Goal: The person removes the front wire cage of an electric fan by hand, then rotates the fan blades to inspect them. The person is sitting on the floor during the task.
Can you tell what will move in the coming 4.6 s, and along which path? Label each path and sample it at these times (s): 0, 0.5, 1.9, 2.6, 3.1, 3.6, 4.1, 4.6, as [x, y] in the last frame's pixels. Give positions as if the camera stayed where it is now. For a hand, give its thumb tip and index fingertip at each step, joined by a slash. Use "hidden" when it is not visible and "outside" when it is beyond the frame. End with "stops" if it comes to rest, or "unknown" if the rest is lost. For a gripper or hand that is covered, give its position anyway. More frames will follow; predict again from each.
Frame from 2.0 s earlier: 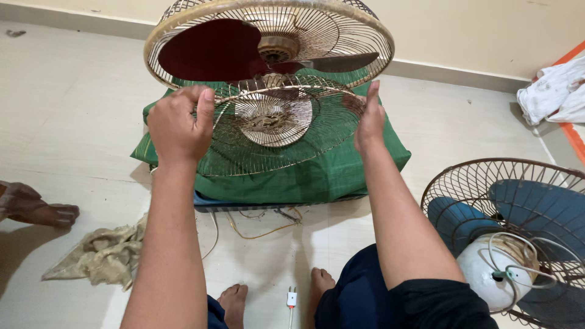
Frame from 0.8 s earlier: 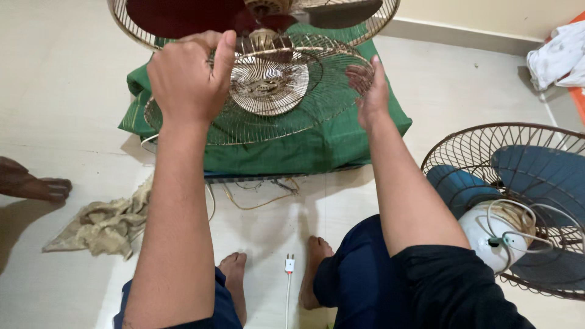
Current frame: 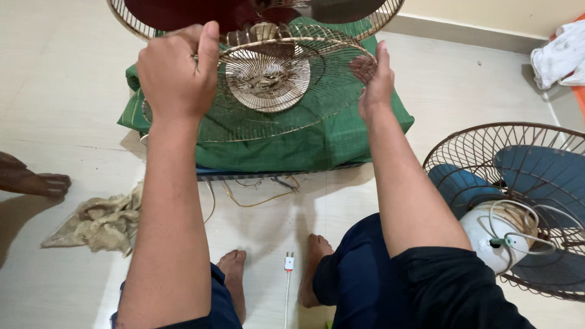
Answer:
left hand: [212, 26]/[211, 50] [266, 31]/[241, 28] [287, 49]/[252, 34] [283, 49]/[249, 27] [288, 43]/[265, 37] [265, 38]/[249, 32] [272, 42]/[243, 42] [237, 37]/[226, 43]
right hand: [385, 47]/[359, 58] [387, 52]/[363, 57] [386, 80]/[349, 89] [389, 72]/[358, 81] [388, 71]/[350, 81] [390, 59]/[361, 72] [387, 68]/[347, 81] [402, 55]/[368, 67]

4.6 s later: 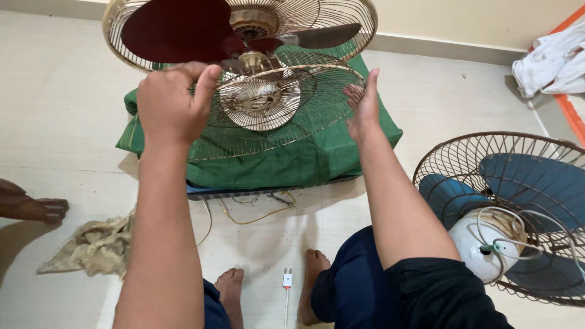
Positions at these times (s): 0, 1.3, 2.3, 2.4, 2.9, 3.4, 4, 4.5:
round front wire fan cage: [252, 105] [243, 110] [232, 110] [229, 111] [218, 112] [196, 118] [201, 119] [221, 115]
left hand: [217, 66]/[209, 71] [238, 88]/[203, 76] [223, 88]/[186, 83] [219, 87]/[183, 84] [203, 88]/[169, 88] [173, 96]/[137, 98] [177, 98]/[144, 102] [203, 95]/[172, 92]
right hand: [379, 73]/[350, 85] [365, 69]/[333, 82] [352, 68]/[327, 78] [349, 68]/[329, 75] [340, 67]/[324, 72] [317, 69]/[312, 76] [319, 70]/[313, 76] [342, 68]/[330, 72]

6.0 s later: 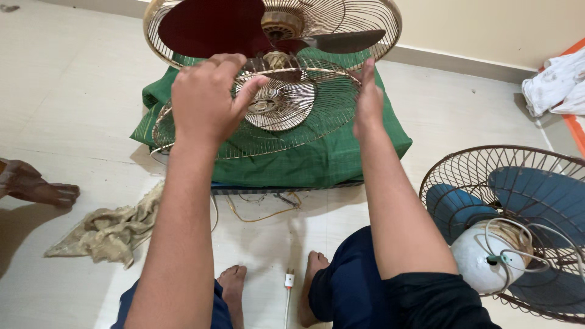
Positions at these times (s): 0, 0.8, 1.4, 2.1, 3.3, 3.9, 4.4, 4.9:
round front wire fan cage: [259, 108] [265, 105] [263, 107] [265, 106] [263, 105] [263, 109] [265, 114] [273, 118]
left hand: [267, 77]/[240, 61] [230, 70]/[216, 64] [267, 76]/[240, 63] [249, 70]/[229, 60] [245, 69]/[225, 61] [263, 72]/[240, 66] [261, 80]/[240, 76] [257, 86]/[237, 75]
right hand: [373, 62]/[357, 70] [383, 61]/[361, 70] [381, 80]/[350, 91] [384, 69]/[356, 78] [383, 65]/[365, 68] [376, 78]/[351, 86] [376, 84]/[352, 94] [377, 88]/[356, 95]

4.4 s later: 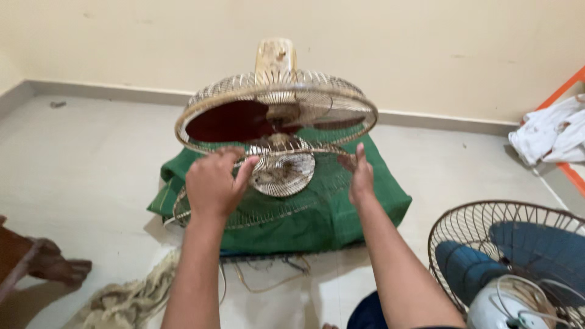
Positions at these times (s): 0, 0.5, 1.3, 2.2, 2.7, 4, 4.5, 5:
round front wire fan cage: [265, 181] [272, 184] [273, 181] [274, 178] [277, 177] [281, 176] [280, 178] [261, 178]
left hand: [258, 158]/[241, 155] [256, 162]/[240, 153] [252, 154]/[241, 146] [247, 152]/[234, 148] [240, 152]/[231, 149] [274, 158]/[261, 147] [268, 156]/[260, 147] [249, 154]/[237, 145]
right hand: [363, 148]/[343, 156] [364, 151]/[347, 157] [369, 153]/[347, 162] [372, 142]/[346, 156] [376, 135]/[351, 147] [377, 140]/[358, 150] [377, 139]/[359, 149] [358, 136]/[339, 143]

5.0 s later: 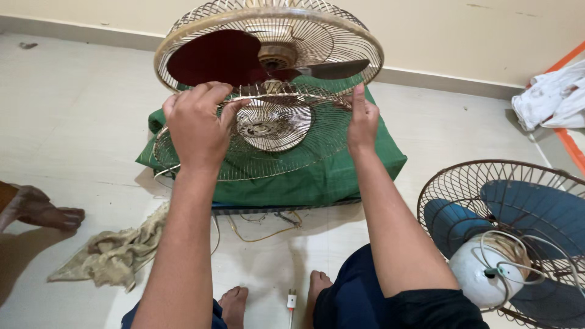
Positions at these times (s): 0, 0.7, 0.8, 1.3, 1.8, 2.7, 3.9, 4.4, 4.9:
round front wire fan cage: [255, 131] [241, 133] [242, 132] [265, 129] [256, 132] [259, 127] [201, 168] [206, 169] [220, 176]
left hand: [242, 101]/[229, 90] [229, 98]/[212, 92] [229, 98]/[213, 93] [245, 101]/[224, 92] [275, 110]/[260, 89] [234, 94]/[226, 85] [196, 143]/[214, 144] [194, 135]/[221, 138] [220, 138]/[241, 142]
right hand: [361, 89]/[339, 98] [346, 89]/[332, 101] [347, 89]/[333, 100] [362, 84]/[345, 93] [361, 91]/[340, 100] [359, 85]/[341, 96] [256, 160]/[254, 155] [249, 159]/[248, 143] [258, 148]/[257, 127]

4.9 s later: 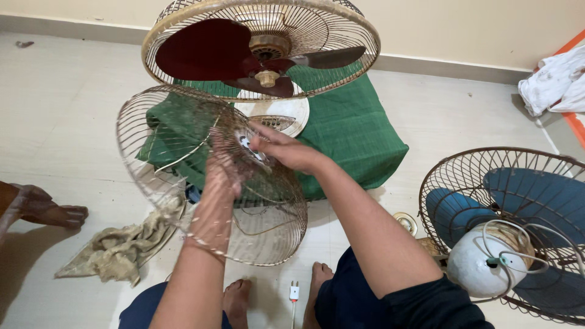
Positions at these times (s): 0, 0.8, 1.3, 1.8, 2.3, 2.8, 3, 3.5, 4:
round front wire fan cage: [218, 172] [270, 177] [260, 163] [269, 157] [254, 163] [263, 148] [262, 145] [265, 129] [276, 125]
left hand: [216, 133]/[239, 137] [241, 128]/[263, 128] [243, 126]/[266, 119] [261, 118]/[251, 111] [243, 122]/[207, 120] [224, 116]/[172, 85] [215, 118]/[193, 86] [213, 121]/[187, 93] [223, 124]/[187, 92]
right hand: [254, 142]/[253, 121] [269, 125]/[254, 130] [260, 125]/[253, 109] [273, 115]/[265, 98] [237, 146]/[246, 95] [274, 160]/[244, 98] [278, 148]/[249, 96] [299, 105]/[306, 85] [346, 91]/[349, 88]

